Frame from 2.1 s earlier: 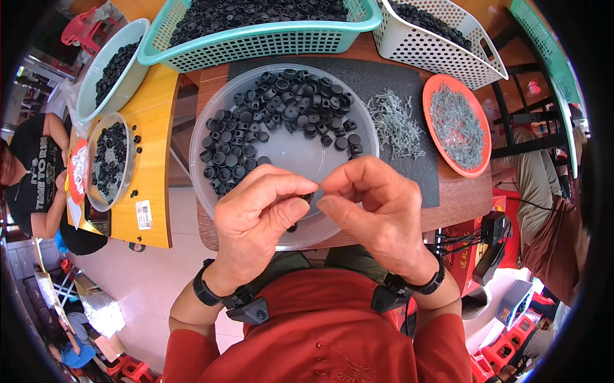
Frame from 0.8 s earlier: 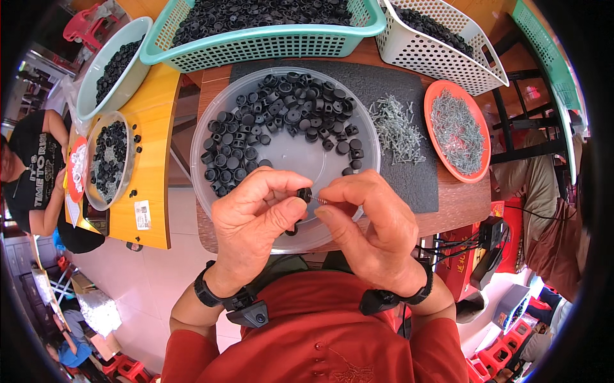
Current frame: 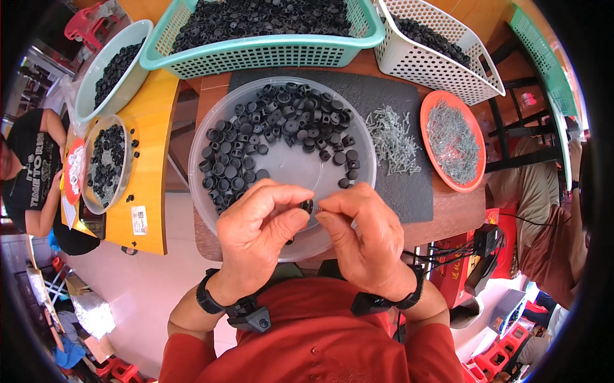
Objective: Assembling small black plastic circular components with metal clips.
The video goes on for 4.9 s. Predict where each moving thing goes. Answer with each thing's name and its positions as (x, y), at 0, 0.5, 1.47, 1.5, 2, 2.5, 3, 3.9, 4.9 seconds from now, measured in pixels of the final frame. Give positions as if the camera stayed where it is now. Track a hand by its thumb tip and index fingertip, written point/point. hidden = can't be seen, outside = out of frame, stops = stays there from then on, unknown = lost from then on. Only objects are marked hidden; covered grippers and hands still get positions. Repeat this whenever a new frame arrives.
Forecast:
small black plastic disc: (306, 206) (298, 205) (293, 194) (293, 194) (286, 193) (289, 196) (297, 201) (302, 204) (307, 205)
small metal spring: (316, 208) (310, 207) (304, 194) (305, 194) (298, 192) (297, 196) (310, 202) hidden hidden
round black plastic cap: hidden hidden (329, 171) (328, 173) (317, 184) (309, 195) (318, 195) (315, 198) (314, 201)
left hand: (305, 216)/(307, 196) (300, 212)/(300, 197) (293, 204)/(295, 187) (293, 203)/(295, 186) (286, 200)/(286, 185) (285, 206)/(288, 184) (299, 215)/(294, 191) (305, 213)/(298, 198) (312, 217)/(300, 187)
right hand: (320, 217)/(328, 208) (365, 184)/(364, 168) (343, 179)/(342, 174) (342, 181)/(341, 176) (331, 191)/(325, 171) (313, 209)/(315, 185) (329, 204)/(326, 177) (322, 210)/(325, 182) (325, 207)/(325, 185)

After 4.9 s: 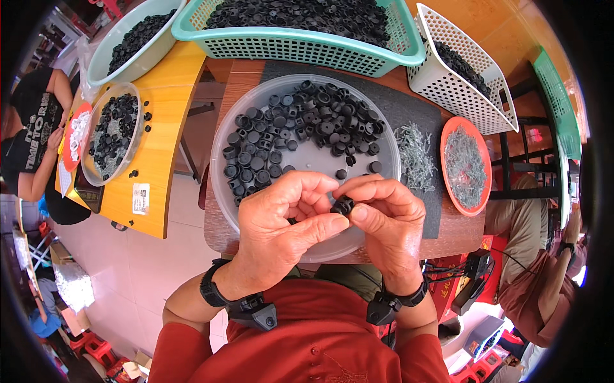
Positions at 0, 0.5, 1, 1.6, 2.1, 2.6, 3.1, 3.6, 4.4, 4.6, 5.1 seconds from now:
small black plastic disc: (337, 208) (337, 209) (337, 210) (336, 210) (337, 215) (337, 214) (332, 218) (380, 182) hidden hidden hidden
round black plastic cap: (343, 205) (342, 207) (342, 208) (340, 208) (341, 213) (341, 213) (337, 219) (385, 182) hidden hidden hidden
small black plastic disc: hidden hidden hidden hidden hidden hidden hidden hidden hidden (335, 179) (326, 219)
left hand: (341, 221)/(333, 190) (338, 226)/(333, 190) (345, 230)/(338, 193) (343, 228)/(336, 194) (343, 230)/(338, 203) (345, 229)/(334, 205) (339, 234)/(324, 211) (341, 233)/(347, 196) (338, 177)/(337, 173) (332, 183)/(331, 176) (326, 228)/(325, 214)
right hand: (352, 212)/(356, 191) (349, 215)/(354, 196) (348, 217)/(353, 203) (346, 215)/(352, 200) (346, 220)/(354, 210) (345, 220)/(350, 208) (345, 226)/(346, 213) (386, 191)/(395, 174) (469, 110)/(474, 102) (443, 169)/(445, 164) (416, 193)/(417, 191)

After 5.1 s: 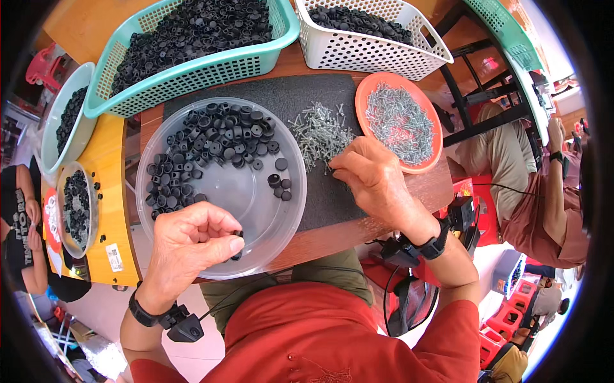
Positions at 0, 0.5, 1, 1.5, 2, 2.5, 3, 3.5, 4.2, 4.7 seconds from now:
small black plastic disc: (238, 235) (240, 236) (245, 228) (249, 225) (253, 224) (251, 229) (256, 234) (248, 235) (225, 222) (220, 217)
thin metal pin: hidden hidden hidden (330, 158) (300, 203) (256, 231) hidden hidden (236, 223) (231, 215)
round black plastic cap: (281, 164) (281, 164) (281, 164) (281, 164) (281, 164) (281, 164) (281, 164) (281, 164) (263, 183) (249, 199)
left hand: (240, 243)/(237, 230) (240, 244)/(237, 231) (238, 232)/(244, 220) (241, 225)/(242, 217) (245, 228)/(249, 215) (245, 234)/(246, 217) (255, 241)/(254, 223) (247, 240)/(248, 226) (221, 224)/(224, 214) (215, 217)/(219, 207)
right hand: (343, 173)/(341, 171) (337, 175)/(340, 174) (315, 189)/(311, 182) (337, 167)/(334, 154) (309, 210)/(306, 194) (275, 237)/(263, 216) (270, 232)/(266, 212) (259, 235)/(256, 217) (292, 176)/(290, 173) (265, 208)/(257, 190)

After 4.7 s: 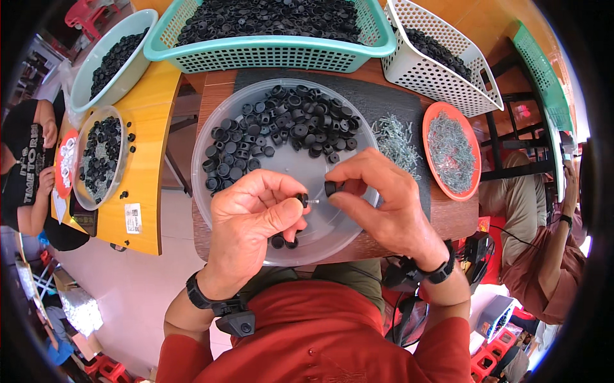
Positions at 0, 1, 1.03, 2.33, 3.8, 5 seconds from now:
small black plastic disc: (301, 200) (302, 198) (304, 199) (315, 204) (318, 210) (319, 218)
round black plastic cap: (331, 189) (329, 196) (329, 196) (323, 199) (323, 207) (323, 217)
left hand: (298, 199)/(299, 190) (300, 202)/(297, 188) (302, 204)/(298, 189) (320, 215)/(308, 194) (322, 224)/(317, 191) (331, 230)/(320, 209)
right hand: (341, 201)/(341, 182) (332, 210)/(330, 183) (334, 209)/(331, 182) (329, 210)/(324, 184) (329, 214)/(332, 199) (331, 222)/(334, 210)

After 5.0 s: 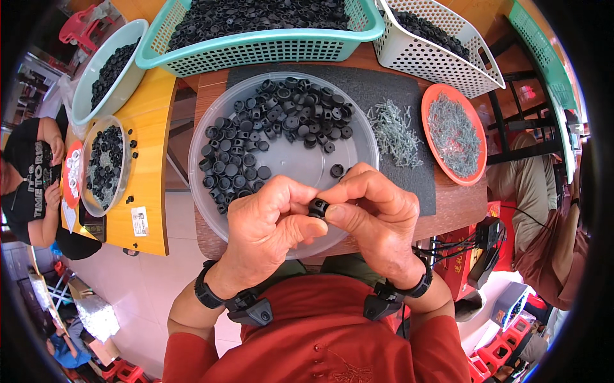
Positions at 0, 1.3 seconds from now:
small black plastic disc: (315, 210) (359, 172)
round black plastic cap: (319, 208) (365, 172)
left hand: (327, 221)/(316, 200) (314, 202)/(309, 186)
right hand: (328, 213)/(328, 201) (358, 182)/(367, 163)

